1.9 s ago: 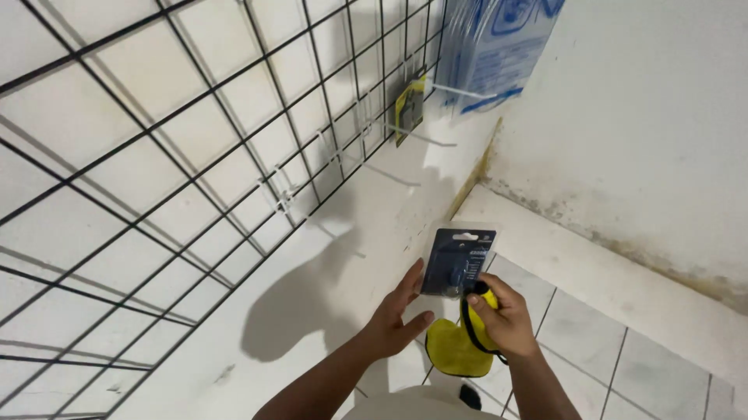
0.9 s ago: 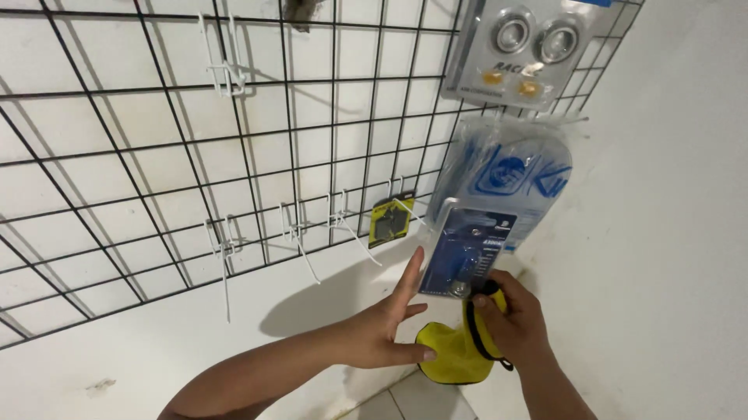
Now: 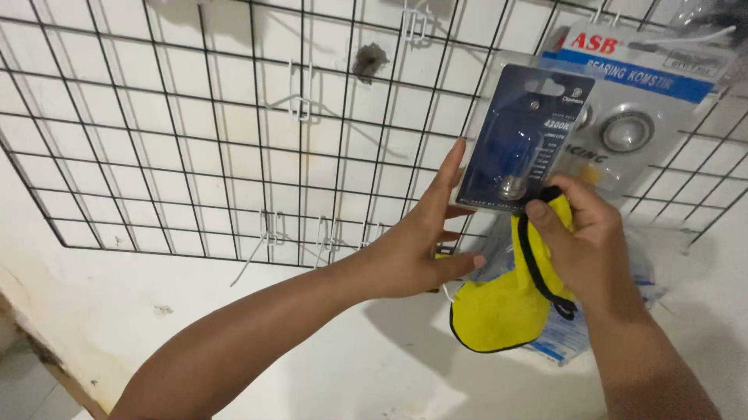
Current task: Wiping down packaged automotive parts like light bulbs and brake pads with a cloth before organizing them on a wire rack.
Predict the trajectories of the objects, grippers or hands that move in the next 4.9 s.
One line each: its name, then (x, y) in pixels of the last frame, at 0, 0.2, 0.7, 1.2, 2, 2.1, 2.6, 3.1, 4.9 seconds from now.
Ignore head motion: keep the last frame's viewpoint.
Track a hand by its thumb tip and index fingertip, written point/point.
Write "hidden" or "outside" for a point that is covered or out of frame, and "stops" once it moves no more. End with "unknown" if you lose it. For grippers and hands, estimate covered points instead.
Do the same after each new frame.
blue light bulb blister pack: (522, 138) (518, 105) (496, 27) outside outside outside outside outside hidden
yellow cloth with black trim: (514, 294) (515, 267) (516, 202) (508, 155) (496, 168) (492, 166) (481, 167) (481, 168) hidden
left hand: (474, 265)/(460, 139) (482, 223)/(458, 104) (481, 137)/(441, 35) (476, 59)/outside (470, 53)/outside (469, 54)/outside (450, 65)/outside (439, 73)/outside outside
right hand: (526, 208)/(530, 189) (526, 172)/(523, 154) (517, 83)/(509, 75) (506, 4)/(498, 13) (484, 17)/(474, 17) (483, 20)/(475, 18) (466, 23)/(458, 22) (466, 31)/(456, 32) outside

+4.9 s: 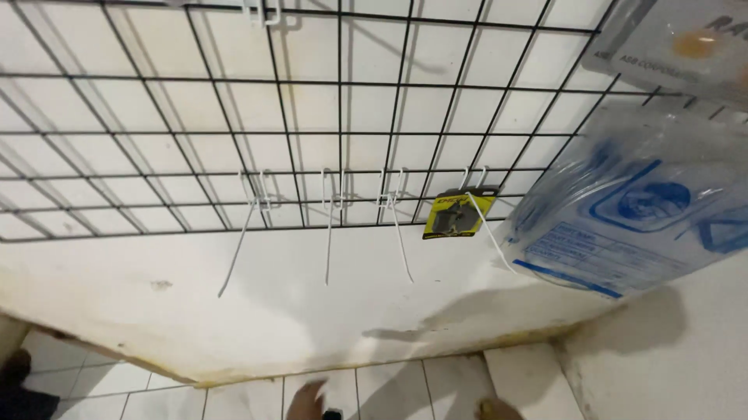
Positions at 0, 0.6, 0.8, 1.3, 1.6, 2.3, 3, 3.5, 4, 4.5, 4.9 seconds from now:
yellow cloth with black trim: hidden (415, 341) (416, 353) (418, 378) (413, 377) (432, 402) (443, 419) outside outside outside outside
EMCIBI brake pad package: (458, 213) (438, 271) (445, 285) (449, 303) (444, 304) (478, 344) (547, 385) outside outside outside outside
left hand: (322, 396)/(327, 378) (398, 323)/(385, 284) (387, 322)/(376, 282) (388, 336)/(380, 296) (389, 336)/(382, 298) (388, 327)/(388, 296) (390, 332)/(388, 301) outside outside outside outside
right hand: (479, 405)/(476, 413) (440, 287)/(428, 288) (445, 298)/(435, 292) (452, 317)/(441, 318) (448, 316)/(436, 316) (476, 346)/(459, 341) (513, 385)/(507, 368) outside outside outside outside

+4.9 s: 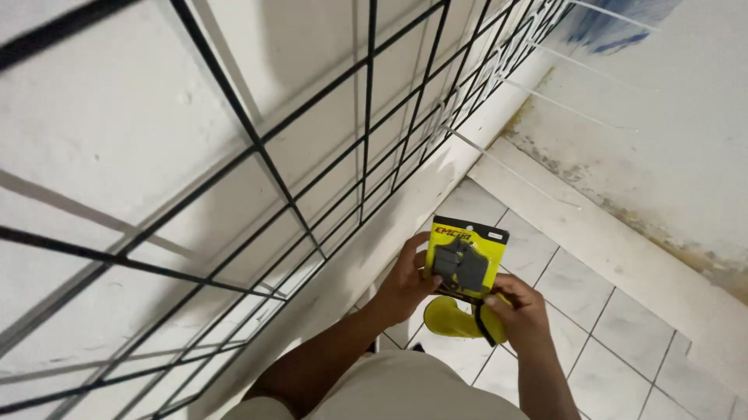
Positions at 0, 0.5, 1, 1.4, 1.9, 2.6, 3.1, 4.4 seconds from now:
yellow cloth with black trim: (462, 318) (440, 307) (422, 304) (418, 292) (422, 295) (435, 297) (433, 287) (442, 291)
EMCIBI brake pad package: (464, 259) (426, 278) (420, 272) (421, 262) (426, 272) (444, 289) (436, 273) (455, 287)
left hand: (441, 285)/(433, 235) (405, 268)/(434, 283) (392, 270)/(418, 265) (425, 287)/(415, 269) (426, 284)/(451, 292) (422, 309)/(429, 281) (413, 273)/(430, 267) (402, 259)/(440, 268)
right hand: (488, 302)/(486, 285) (408, 318)/(403, 311) (376, 344)/(371, 316) (375, 336)/(371, 301) (381, 333)/(370, 305) (427, 307)/(420, 278) (440, 300)/(429, 273) (432, 284)/(422, 258)

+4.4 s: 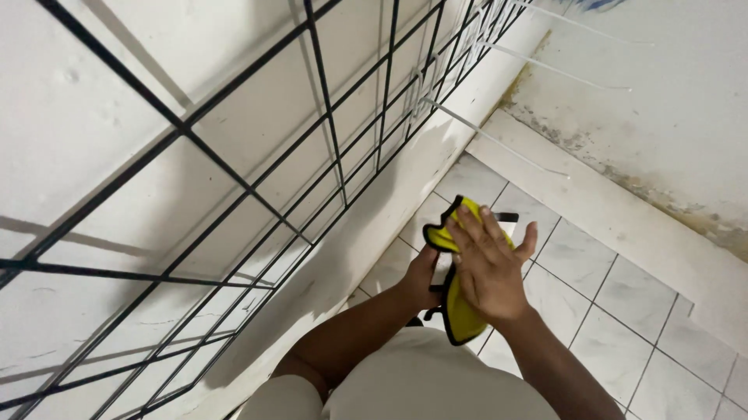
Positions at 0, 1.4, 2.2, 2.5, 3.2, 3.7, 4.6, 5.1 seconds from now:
yellow cloth with black trim: (463, 259) (443, 254) (438, 246) (442, 221) (451, 242) (436, 257) (430, 285) (441, 287)
EMCIBI brake pad package: (473, 253) (451, 245) (433, 230) (435, 240) (437, 273) (431, 278) (436, 246) (448, 245)
left hand: (419, 219)/(460, 233) (405, 231)/(441, 240) (438, 268)/(420, 217) (406, 229)/(427, 233) (414, 262)/(433, 256) (414, 265)/(430, 251) (408, 224)/(436, 239) (410, 242)/(435, 235)
right hand: (452, 251)/(445, 223) (444, 270)/(428, 243) (424, 279)/(414, 255) (408, 252)/(402, 220) (422, 268)/(428, 229) (393, 297)/(412, 243) (413, 301)/(402, 297) (421, 302)/(407, 298)

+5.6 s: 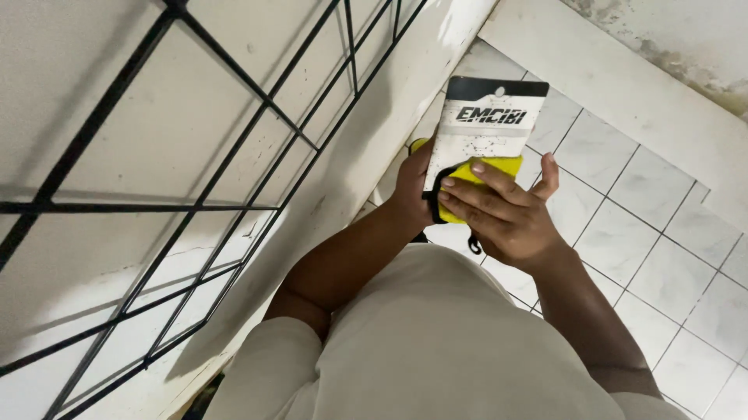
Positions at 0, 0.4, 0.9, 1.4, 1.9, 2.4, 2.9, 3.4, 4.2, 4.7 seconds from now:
yellow cloth with black trim: (478, 186) (486, 184) (493, 186) (479, 169) (462, 185) (478, 181) (481, 162) (478, 164) (477, 154) (479, 140)
EMCIBI brake pad package: (485, 140) (486, 139) (475, 133) (484, 133) (471, 131) (479, 142) (487, 153) (484, 156) stops
left hand: (434, 159)/(467, 126) (438, 182)/(460, 127) (444, 217)/(439, 128) (444, 190)/(470, 138) (452, 161)/(460, 138) (467, 219)/(466, 147) (464, 212)/(453, 133) (471, 207)/(447, 102) (469, 202)/(456, 159) (471, 198)/(469, 172)
right hand: (462, 205)/(442, 200) (475, 203)/(452, 198) (500, 194)/(483, 189) (425, 210)/(435, 156) (422, 216)/(421, 181) (445, 217)/(449, 172) (445, 197)/(451, 144) (442, 200)/(445, 150) (438, 186)/(444, 131) (443, 169)/(453, 106)

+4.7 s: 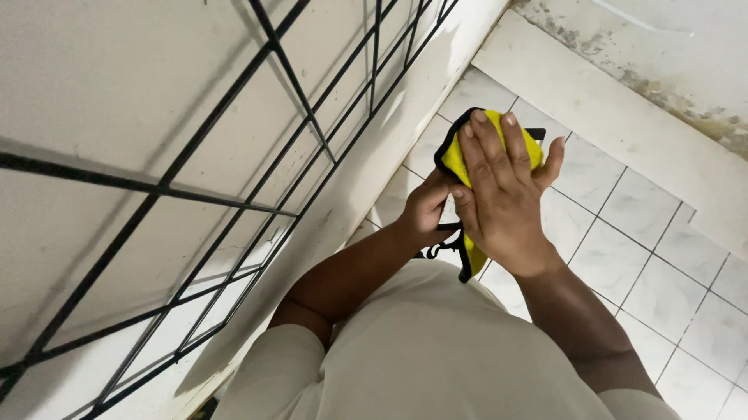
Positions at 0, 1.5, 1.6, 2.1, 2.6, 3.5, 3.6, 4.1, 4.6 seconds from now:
yellow cloth with black trim: (485, 157) (504, 164) (501, 169) (481, 205) (479, 208) (474, 217) (479, 216) (498, 208) (501, 171)
EMCIBI brake pad package: (487, 178) (484, 180) (479, 178) (482, 157) (481, 155) (472, 169) (470, 167) (468, 161) (479, 192)
left hand: (475, 212)/(474, 188) (489, 205)/(470, 145) (482, 211)/(463, 145) (439, 157)/(470, 150) (439, 141)/(475, 156) (431, 150)/(473, 159) (428, 149)/(471, 154) (413, 139)/(470, 132) (429, 169)/(482, 167)
right hand: (452, 184)/(461, 127) (470, 189)/(497, 130) (479, 186)/(511, 127) (439, 246)/(431, 209) (455, 244)/(439, 217) (463, 241)/(443, 226) (477, 247)/(456, 230) (503, 224)/(489, 194) (465, 216)/(487, 153)

